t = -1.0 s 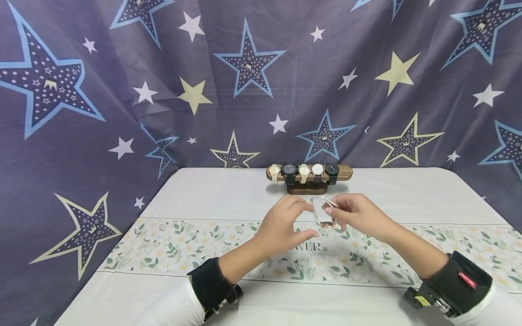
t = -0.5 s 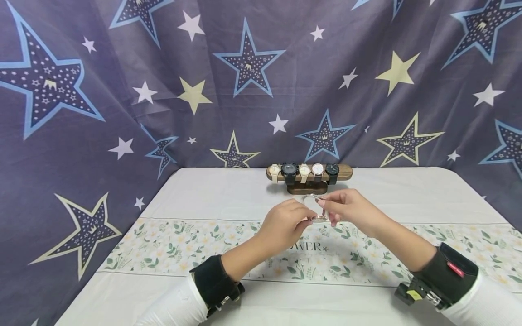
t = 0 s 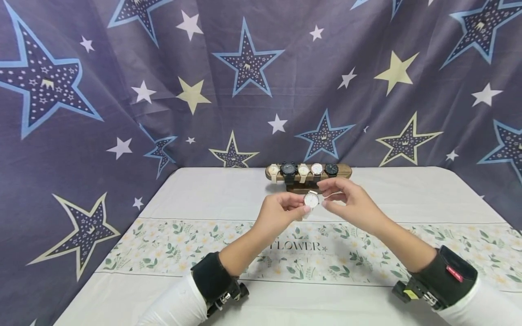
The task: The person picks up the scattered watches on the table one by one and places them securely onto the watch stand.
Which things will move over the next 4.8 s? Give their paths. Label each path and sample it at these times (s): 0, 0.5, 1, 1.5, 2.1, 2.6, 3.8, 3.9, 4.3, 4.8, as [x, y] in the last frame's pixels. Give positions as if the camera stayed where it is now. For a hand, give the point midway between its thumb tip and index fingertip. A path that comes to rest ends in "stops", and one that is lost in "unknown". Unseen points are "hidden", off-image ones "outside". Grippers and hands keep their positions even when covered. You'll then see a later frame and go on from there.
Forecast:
white watch with white strap: [312, 201] [312, 195] [313, 194] [326, 190] [352, 183] [362, 173] [349, 170] stops
left hand: [298, 204] [299, 198] [301, 196] [291, 195] [264, 181] [252, 174] [258, 172] stops
right hand: [310, 194] [300, 196] [303, 195] [315, 188] [340, 181] [350, 173] [337, 169] [336, 169] [334, 169] [333, 171]

